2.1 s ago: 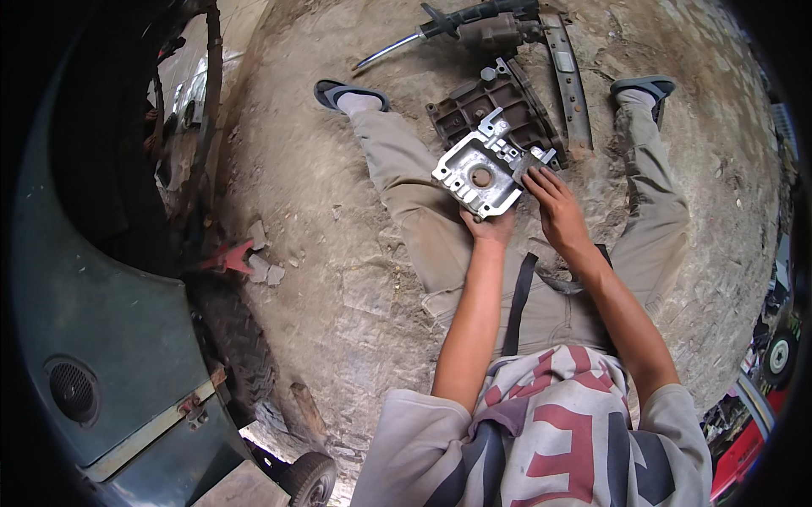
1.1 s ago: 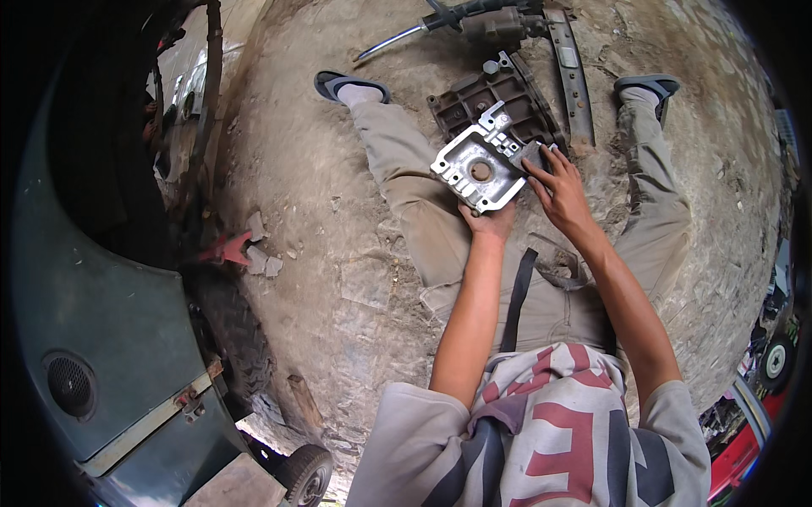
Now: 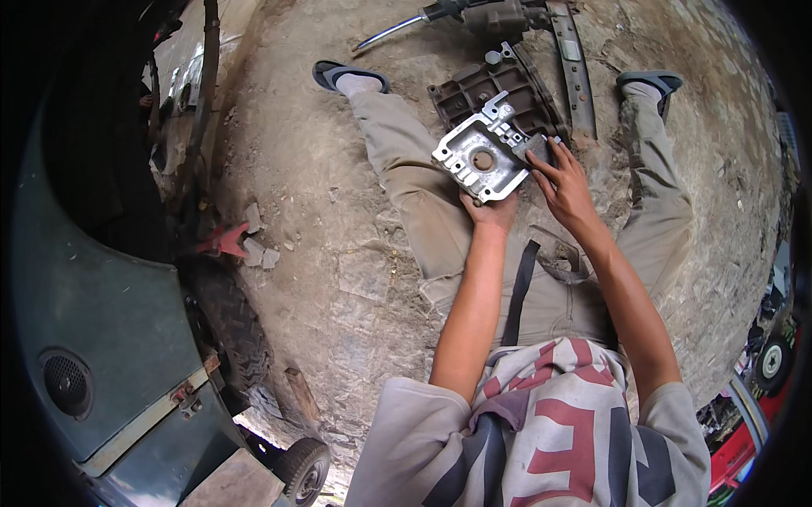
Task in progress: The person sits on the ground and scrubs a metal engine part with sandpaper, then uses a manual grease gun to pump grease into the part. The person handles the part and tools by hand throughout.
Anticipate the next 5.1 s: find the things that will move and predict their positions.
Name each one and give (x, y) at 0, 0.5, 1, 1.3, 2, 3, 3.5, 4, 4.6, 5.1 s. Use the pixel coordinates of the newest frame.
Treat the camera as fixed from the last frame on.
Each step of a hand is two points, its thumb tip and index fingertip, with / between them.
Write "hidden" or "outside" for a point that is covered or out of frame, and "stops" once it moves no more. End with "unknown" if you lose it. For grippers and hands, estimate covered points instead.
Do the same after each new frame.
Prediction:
silver metal engine cover: (488, 153) (489, 154) (488, 154) (491, 153) (483, 154) (484, 155) (486, 155) (485, 153) (509, 173) (543, 198)
folded piece of sandpaper: (533, 150) (539, 154) (517, 169) (529, 165) (490, 191) (491, 190) (487, 195) (577, 163) (593, 150) (591, 153)
left hand: (460, 172)/(480, 146) (460, 171)/(481, 145) (460, 173)/(480, 148) (462, 170)/(481, 147) (451, 176)/(476, 152) (452, 172)/(474, 147) (452, 176)/(474, 152) (446, 166)/(465, 144) (501, 177)/(486, 162) (542, 205)/(531, 174)
right hand: (533, 174)/(527, 153) (541, 181)/(535, 159) (517, 199)/(511, 173) (532, 196)/(526, 168) (505, 215)/(498, 188) (508, 214)/(499, 185) (502, 225)/(489, 196) (578, 171)/(577, 165) (593, 162)/(590, 155) (591, 162)/(588, 155)

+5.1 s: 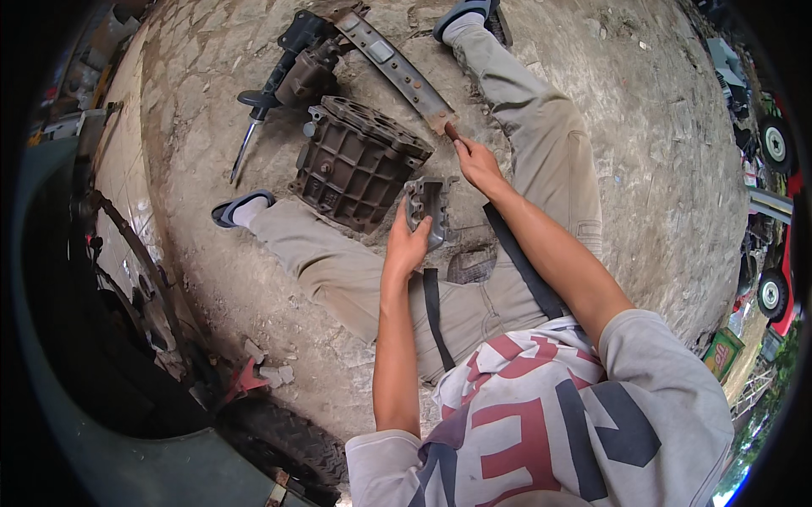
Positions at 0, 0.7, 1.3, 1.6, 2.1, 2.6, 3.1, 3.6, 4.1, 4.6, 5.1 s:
silver metal engine cover: (426, 212) (452, 209) (453, 216) (458, 216) (457, 220) (451, 222) stops
folded piece of sandpaper: (452, 132) (454, 139) (450, 156) (451, 156) (453, 166) (431, 198) (413, 185) (402, 226) (399, 216) (409, 193) (401, 190)
left hand: (429, 219)/(407, 195) (451, 227)/(448, 199) (460, 238)/(445, 204) (464, 237)/(447, 202) (454, 205)/(435, 182) (440, 195)/(425, 180) (305, 122)/(303, 118) (271, 131)/(273, 137) (255, 123)/(258, 134) (239, 138)/(256, 138) (208, 153)/(224, 144)
right hand: (456, 141)/(453, 133) (456, 145)/(457, 142) (453, 162)/(448, 154) (454, 165)/(449, 155) (459, 177)/(461, 168) (433, 195)/(426, 188) (436, 204)/(423, 186) (433, 249)/(402, 223) (426, 241)/(402, 216) (423, 200)/(414, 192) (420, 199)/(406, 187)

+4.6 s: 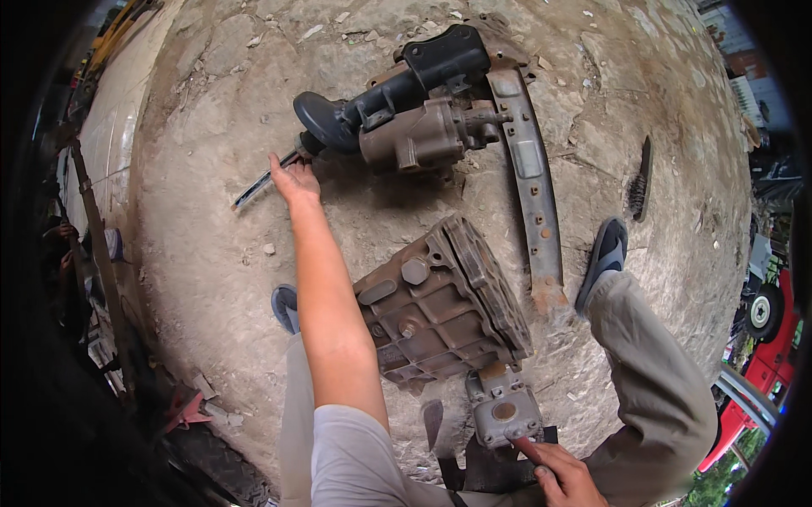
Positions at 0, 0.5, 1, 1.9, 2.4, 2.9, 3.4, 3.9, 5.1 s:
folded piece of sandpaper: (520, 442) (522, 450) (550, 484) (601, 456) (567, 449) (577, 484) outside (512, 492) outside
black shock absorber strut with chrome rod: (329, 123) (336, 112) (485, 5) hidden hidden hidden hidden hidden hidden
left hand: (273, 146)/(293, 149) (220, 155)/(249, 154) unknown
right hand: (538, 469)/(526, 444) (542, 478)/(529, 451) outside/(555, 486) (600, 477)/(603, 448) (575, 471)/(574, 441) (577, 486)/(584, 488) outside (525, 500)/(511, 483) outside/(394, 501)

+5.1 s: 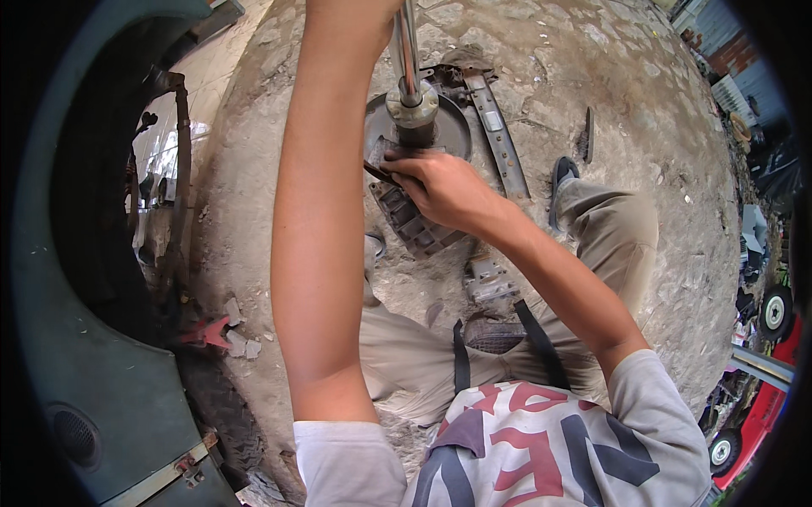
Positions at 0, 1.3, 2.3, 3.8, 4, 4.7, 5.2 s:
folded piece of sandpaper: (381, 162) (371, 157) (376, 170) (414, 162) (420, 161) (388, 95) (399, 107)
black shock absorber strut with chrome rod: (416, 131) (399, 127) (377, 141) (376, 151) (378, 149) (379, 151) (357, 161)
left hand: outside outside outside/(345, 19) outside/(365, 29) outside/(362, 29) outside/(339, 22) outside
right hand: (403, 185)/(394, 171) (365, 200)/(361, 164) (388, 208)/(373, 170) (426, 171)/(422, 161) (436, 177)/(436, 171) (397, 132)/(380, 104) (405, 147)/(390, 117)

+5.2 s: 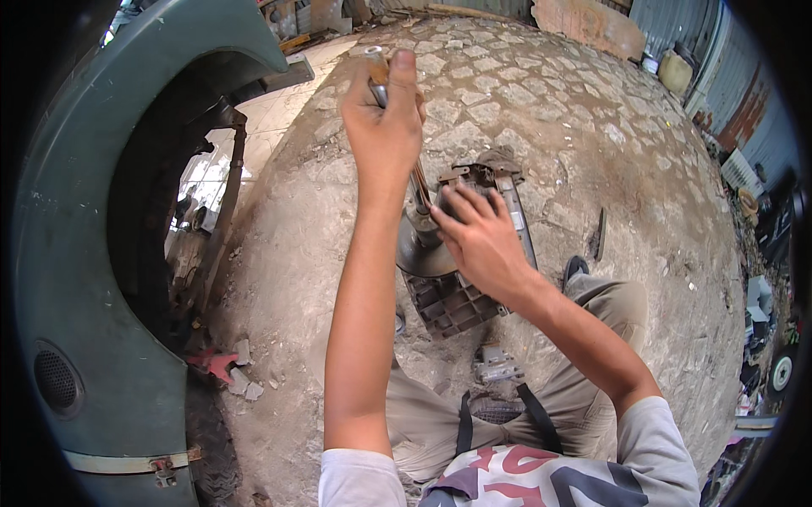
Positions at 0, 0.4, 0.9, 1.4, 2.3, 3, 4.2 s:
folded piece of sandpaper: (447, 203) (446, 198) (479, 191) (455, 194) (454, 196) (463, 212) (457, 198)
black shock absorber strut with chrome rod: (425, 241) (429, 231) (438, 237) (443, 227) (436, 222) (449, 236) (450, 228)
left hand: (397, 46)/(407, 81) (426, 158)/(428, 156) (444, 193)/(435, 173) (454, 222)/(422, 165) (441, 208)/(409, 175) (459, 230)/(436, 191) (456, 221)/(433, 186)
right hand: (447, 236)/(438, 209) (452, 228)/(442, 206) (482, 199)/(474, 186) (462, 210)/(448, 189) (468, 217)/(456, 200) (463, 217)/(447, 194) (464, 219)/(448, 196)

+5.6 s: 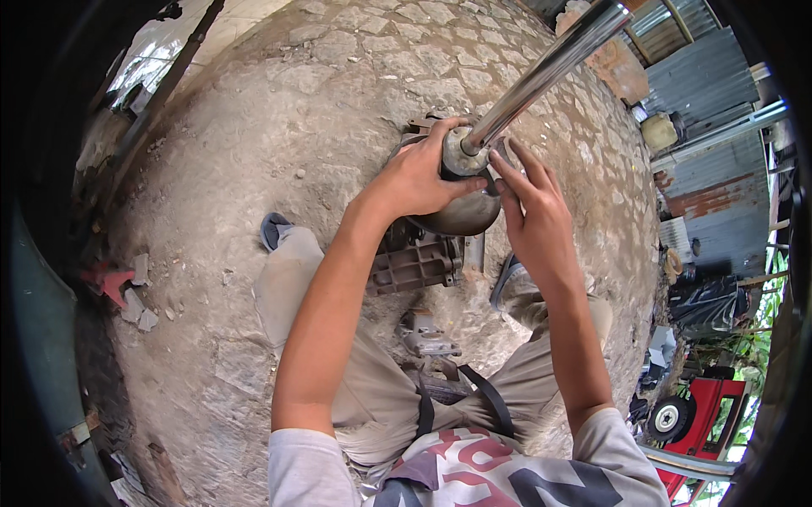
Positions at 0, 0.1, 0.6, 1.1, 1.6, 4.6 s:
folded piece of sandpaper: (497, 165) (495, 159) (516, 188) (514, 197) (498, 199) (477, 106)
black shock absorber strut with chrome rod: (457, 188) (455, 190) (510, 178) (547, 199) (562, 207) hidden
left hand: (476, 184)/(460, 117) (476, 184)/(459, 117) (587, 80)/(547, 6) outside outside unknown
right hand: (501, 188)/(489, 156) (499, 183)/(487, 153) (516, 207)/(511, 183) (516, 218)/(512, 197) (492, 230)/(490, 206) (481, 153)/(471, 101)

